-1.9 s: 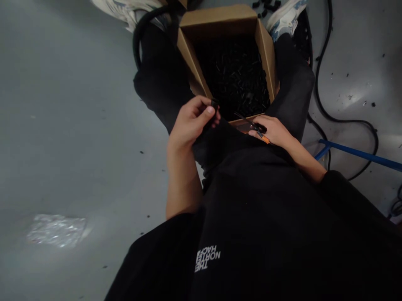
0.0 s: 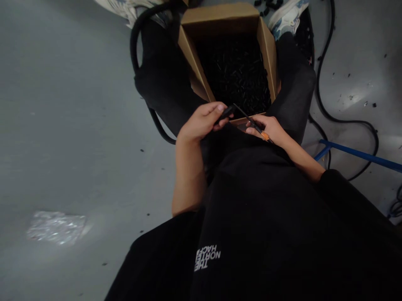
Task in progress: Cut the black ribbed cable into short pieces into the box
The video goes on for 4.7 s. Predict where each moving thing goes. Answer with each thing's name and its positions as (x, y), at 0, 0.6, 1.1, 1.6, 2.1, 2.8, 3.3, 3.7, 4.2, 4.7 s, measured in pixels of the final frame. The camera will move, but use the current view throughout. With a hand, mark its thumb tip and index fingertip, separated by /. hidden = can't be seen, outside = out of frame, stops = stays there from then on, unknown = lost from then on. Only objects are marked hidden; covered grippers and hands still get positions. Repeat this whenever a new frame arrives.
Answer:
black ribbed cable: (227, 112) (234, 103) (245, 113) (244, 116) (232, 106) (239, 118) (226, 116) (233, 105) (241, 116) (237, 114)
left hand: (227, 104)/(230, 118) (234, 103)/(232, 102) (248, 118)/(235, 118) (246, 121)/(236, 123) (238, 105)/(236, 104) (242, 117)/(233, 122) (228, 112)/(224, 119) (229, 103)/(231, 99) (241, 121)/(233, 124) (240, 116)/(233, 117)

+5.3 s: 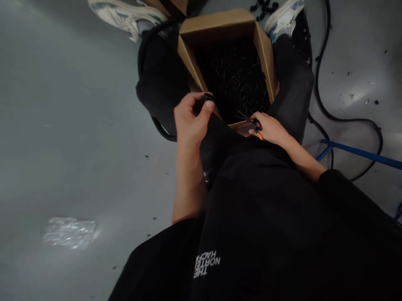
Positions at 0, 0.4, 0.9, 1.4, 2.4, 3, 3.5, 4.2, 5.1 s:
black ribbed cable: (207, 99) (198, 95) (233, 100) (235, 98) (228, 110) (214, 96) (227, 104) (233, 111) (229, 102)
black and orange scissors: (253, 125) (252, 130) (250, 121) (248, 115) (244, 126) (247, 124) (247, 119) (249, 125) (247, 120)
left hand: (214, 100)/(209, 96) (205, 97)/(207, 95) (241, 105)/(240, 101) (236, 100)/(230, 102) (223, 111)/(231, 123) (216, 98)/(213, 99) (230, 105)/(226, 105) (234, 110)/(230, 122) (231, 105)/(223, 101)
right hand: (250, 132)/(250, 122) (253, 136)/(249, 128) (250, 127)/(245, 117) (244, 122)/(244, 112) (241, 131)/(235, 120) (247, 131)/(243, 118) (243, 127)/(242, 117) (241, 129)/(240, 122) (240, 124)/(240, 118)

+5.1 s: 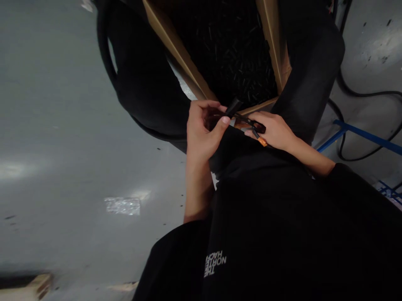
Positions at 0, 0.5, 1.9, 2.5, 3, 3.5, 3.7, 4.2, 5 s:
black ribbed cable: (229, 112) (230, 121) (231, 114) (235, 125) (233, 126) (231, 112) (232, 112) (226, 123) (230, 108)
black and orange scissors: (252, 125) (250, 132) (253, 126) (253, 131) (252, 126) (252, 127) (253, 126) (248, 134) (251, 127)
left hand: (231, 119)/(221, 108) (229, 126)/(229, 129) (235, 120)/(231, 119) (236, 130)/(236, 137) (237, 129)/(233, 131) (228, 113)/(226, 105) (234, 118)/(228, 115) (225, 127)/(224, 135) (230, 112)/(229, 106)
right hand: (244, 133)/(243, 122) (242, 141)/(242, 127) (243, 134)/(243, 124) (243, 142)/(246, 131) (242, 135)/(245, 127) (244, 134)/(243, 124) (242, 133)/(244, 125) (239, 149)/(245, 135) (245, 134)/(242, 121)

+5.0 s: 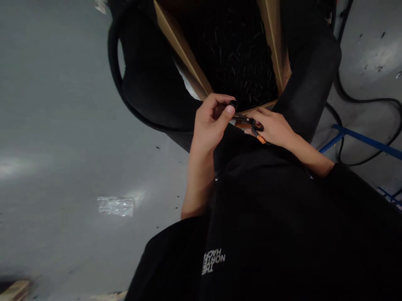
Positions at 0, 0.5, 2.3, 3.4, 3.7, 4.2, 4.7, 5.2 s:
black ribbed cable: (232, 104) (237, 111) (240, 109) (220, 101) (235, 103) (237, 111) (239, 118) (227, 100)
left hand: (232, 106)/(230, 102) (236, 113)/(233, 118) (241, 110)/(234, 117) (222, 105)/(225, 103) (234, 110)/(232, 96) (235, 111)/(232, 116) (236, 116)/(234, 127) (231, 106)/(227, 103)
right hand: (246, 131)/(243, 119) (239, 131)/(242, 121) (240, 133)/(238, 121) (247, 126)/(249, 117) (244, 128)/(247, 116) (237, 137)/(240, 121) (240, 138)/(240, 124) (248, 128)/(249, 114)

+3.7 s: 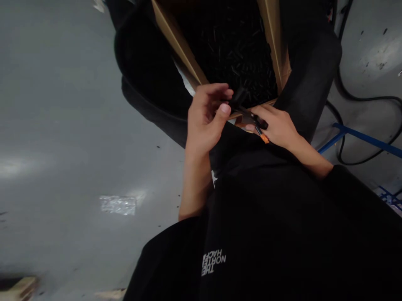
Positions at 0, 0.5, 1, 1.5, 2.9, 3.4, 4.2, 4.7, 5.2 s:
black ribbed cable: (233, 101) (235, 109) (237, 116) (224, 98) (226, 113) (229, 101) (230, 115) (221, 99) (238, 107)
left hand: (232, 108)/(230, 95) (233, 109)/(230, 115) (234, 114)/(232, 125) (228, 104)/(225, 101) (220, 108)/(229, 112) (221, 102)/(224, 93) (233, 116)/(229, 122) (223, 106)/(223, 97) (234, 109)/(229, 114)
right hand: (243, 127)/(246, 114) (236, 136)/(238, 120) (238, 137)/(239, 123) (247, 127)/(248, 112) (246, 128)/(248, 118) (245, 123)/(248, 109) (245, 140)/(247, 126) (246, 123)/(247, 113) unknown

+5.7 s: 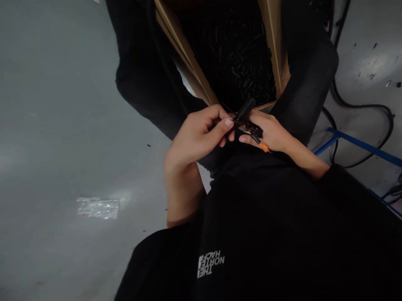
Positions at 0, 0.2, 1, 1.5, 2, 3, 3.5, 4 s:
black ribbed cable: (238, 118) (227, 123) (231, 113) (234, 108) (245, 120) (221, 99) (234, 105) (236, 117)
black and orange scissors: (252, 132) (250, 130) (253, 119) (255, 124) (262, 136) (252, 123) (257, 122) (257, 129)
right hand: (239, 142)/(238, 126) (240, 146)/(240, 130) (247, 125)/(247, 110) (244, 131)/(247, 121) (249, 143)/(251, 130) (244, 130)/(243, 115) (242, 125)/(243, 115) (244, 138)/(245, 125)

